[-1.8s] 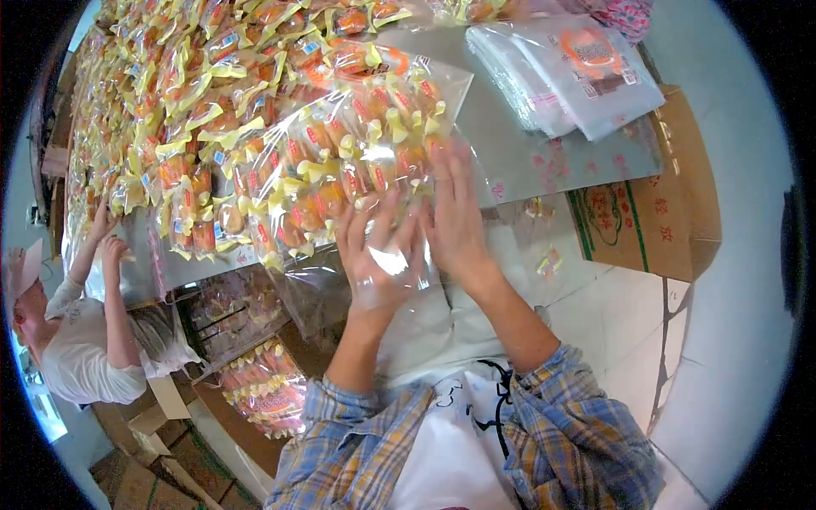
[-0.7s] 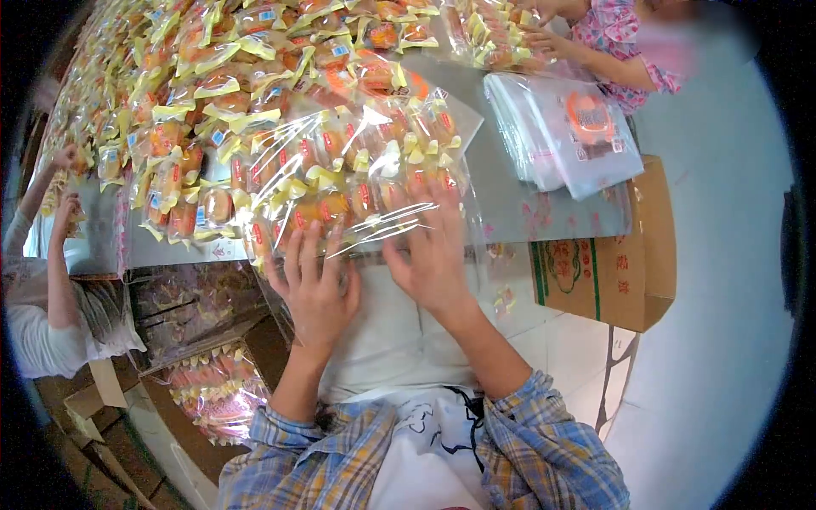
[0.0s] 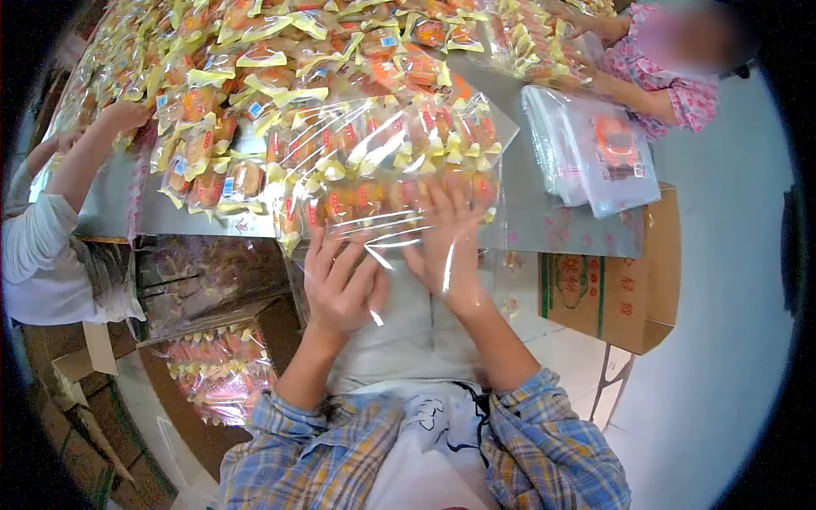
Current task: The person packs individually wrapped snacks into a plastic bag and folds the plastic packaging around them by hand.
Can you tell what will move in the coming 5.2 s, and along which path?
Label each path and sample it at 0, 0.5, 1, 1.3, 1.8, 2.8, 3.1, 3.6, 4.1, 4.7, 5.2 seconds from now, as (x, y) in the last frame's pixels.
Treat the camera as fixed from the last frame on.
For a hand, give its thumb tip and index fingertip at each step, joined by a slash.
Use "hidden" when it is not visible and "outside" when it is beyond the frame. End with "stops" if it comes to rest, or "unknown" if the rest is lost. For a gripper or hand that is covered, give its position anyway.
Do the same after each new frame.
yellow-edged wrapped snack: (421, 70) (421, 70) (421, 70) (421, 70) (421, 70) (421, 70) (421, 70) (433, 63) (482, 384) (401, 277) (409, 273)
left hand: (374, 268)/(379, 248) (364, 252)/(363, 229) (363, 250)/(357, 212) (366, 249)/(360, 215) (369, 248)/(359, 217) (366, 245)/(363, 215) (368, 249)/(364, 210) (367, 249)/(365, 218) (372, 246)/(375, 217) (367, 245)/(371, 211) (383, 243)/(352, 205)
right hand: (404, 234)/(404, 190) (403, 260)/(403, 218) (406, 241)/(397, 198) (408, 239)/(399, 199) (405, 237)/(398, 197) (525, 107)/(530, 94) (413, 73)/(420, 27) (416, 76)/(427, 38) (507, 424)/(434, 378) (386, 296)/(404, 239) (403, 292)/(414, 250)

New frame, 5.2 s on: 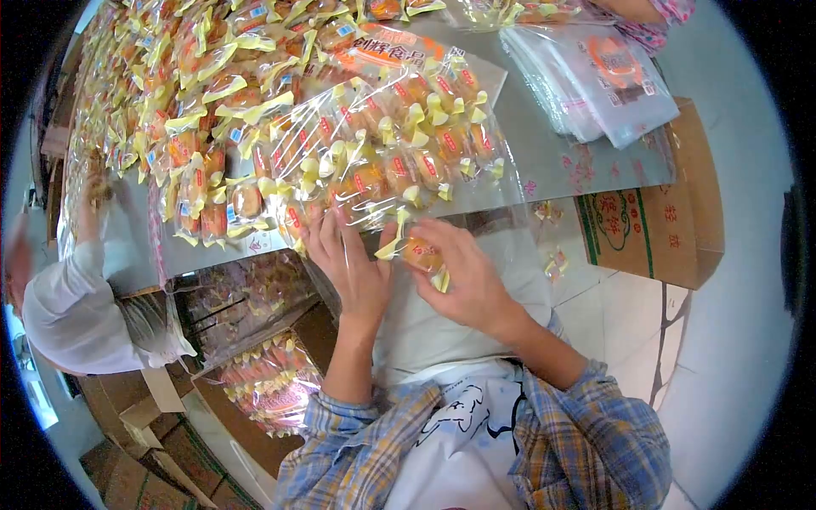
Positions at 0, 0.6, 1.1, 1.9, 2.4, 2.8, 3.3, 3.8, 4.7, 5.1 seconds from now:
clear plastic bag of snacks: (386, 159) (384, 159) (391, 153) (394, 149) (391, 140) (397, 141) (401, 136) (396, 133) (402, 138) (401, 142)
yellow-edged wrapped snack: (420, 252) (413, 238) (393, 236) (399, 217) (387, 191) hidden hidden hidden hidden hidden
left hand: (389, 227)/(340, 199) (383, 231)/(364, 193) (385, 228)/(359, 194) (363, 216)/(355, 201) (359, 222)/(350, 202) (380, 211)/(354, 172) (371, 207)/(354, 168) (379, 204)/(353, 166) (393, 304)/(400, 297) (348, 304)/(324, 290)
right hand: (419, 273)/(418, 227) (417, 267)/(417, 227) (403, 261)/(387, 245) (407, 235)/(400, 224) (402, 210)/(392, 183) (405, 202)/(384, 165) (396, 192)/(388, 161) (404, 197)/(385, 157) (386, 243)/(359, 218) (315, 246)/(295, 227)

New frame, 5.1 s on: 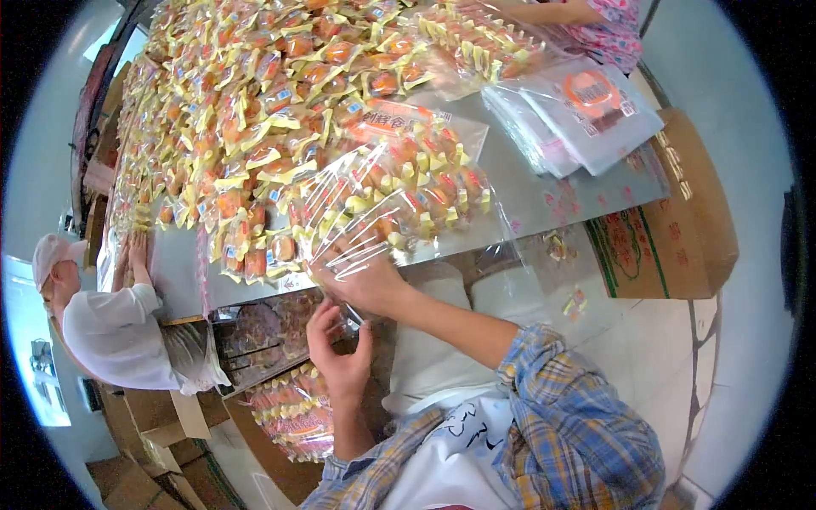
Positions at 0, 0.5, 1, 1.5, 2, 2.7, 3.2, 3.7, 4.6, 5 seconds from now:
left hand: (358, 324)/(339, 312) (406, 364)/(409, 369) (407, 255)/(400, 235) (400, 235)/(385, 208) stops
right hand: (334, 280)/(319, 264) (371, 278)/(345, 256) (410, 230)/(398, 205) (427, 224)/(409, 201) (417, 220)/(399, 197) (428, 214)/(408, 177) (435, 208)/(407, 178) (422, 220)/(404, 189) (420, 240)/(407, 216) (500, 250)/(494, 245)

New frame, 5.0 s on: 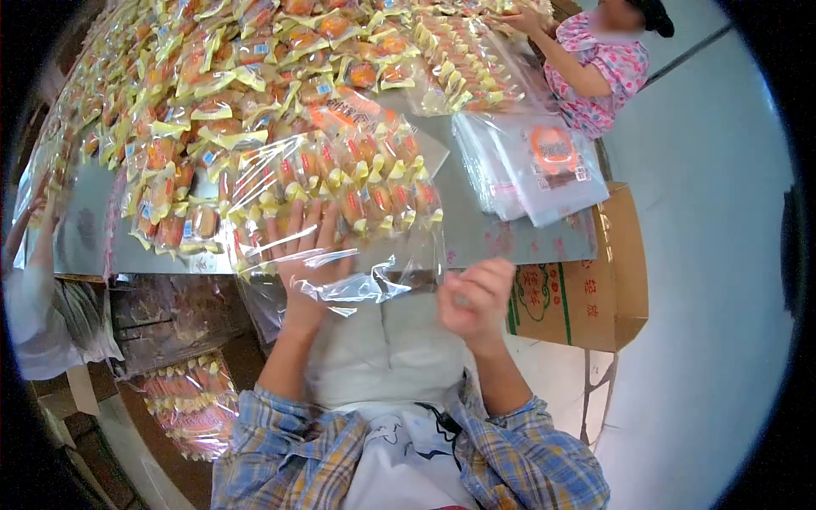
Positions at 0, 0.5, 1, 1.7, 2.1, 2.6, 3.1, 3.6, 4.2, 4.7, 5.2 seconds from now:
clear plastic bag of snacks: (337, 195) (327, 197) (312, 197) (335, 197) (349, 202) (355, 199) (348, 196) (348, 196) (345, 199) (343, 197) (336, 196)
yellow-edged wrapped snack: (318, 91) (318, 91) (308, 100) (416, 117) (360, 331) (371, 253) (354, 236) hidden hidden hidden hidden
left hand: (340, 243)/(333, 206) (339, 242)/(331, 207) (341, 245)/(334, 208) (342, 243)/(334, 208) (345, 247)/(324, 204) (332, 249)/(326, 211) (329, 251)/(320, 213) (324, 249)/(315, 228) (342, 248)/(337, 209) (346, 229)/(328, 210) (345, 227)/(324, 207)
right hand: (445, 282)/(447, 278) (393, 163)/(397, 144) (308, 117)/(306, 84) (426, 123)/(424, 113) (368, 364)/(355, 320) (354, 271)/(373, 232) (351, 254)/(343, 226) (334, 237)/(344, 212) (354, 241)/(350, 197) (355, 221)/(363, 207) (367, 213)/(371, 201)

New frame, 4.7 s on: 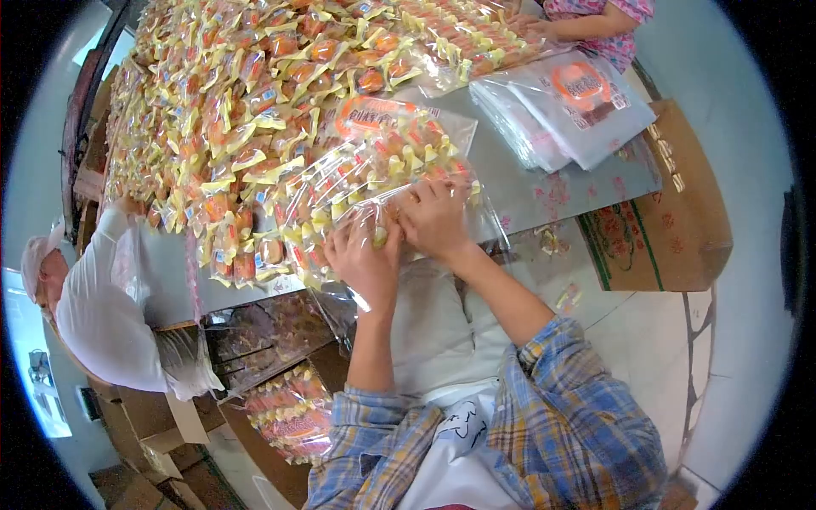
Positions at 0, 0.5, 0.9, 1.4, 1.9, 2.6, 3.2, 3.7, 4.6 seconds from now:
left hand: (390, 223)/(369, 210) (388, 221)/(363, 209) (400, 212)/(368, 200) (380, 239)/(369, 212) (385, 239)/(361, 213) (386, 242)/(370, 216) (377, 228)/(368, 203) (381, 228)/(366, 204) (381, 233)/(363, 207)
right hand: (398, 213)/(401, 199) (409, 203)/(408, 191) (407, 207)/(396, 189) (406, 228)/(391, 204) (398, 221)/(389, 204) (400, 219)/(381, 196) (399, 224)/(387, 199) (395, 210)/(386, 189) (402, 225)/(383, 188)

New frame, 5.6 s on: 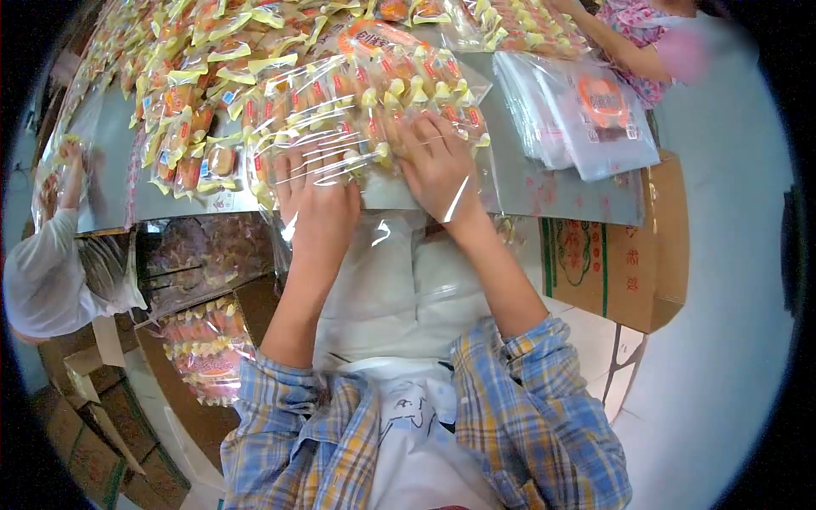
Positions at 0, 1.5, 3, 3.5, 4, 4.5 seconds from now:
left hand: (342, 181)/(326, 140) (351, 176)/(355, 139) (340, 170)/(337, 139) (316, 180)/(311, 141) (317, 179)/(316, 140) (360, 288)/(354, 295)
right hand: (406, 163)/(402, 121) (375, 176)/(365, 140) (367, 165)/(355, 141) (348, 170)/(342, 140) (339, 166)/(337, 133) (322, 182)/(304, 154)

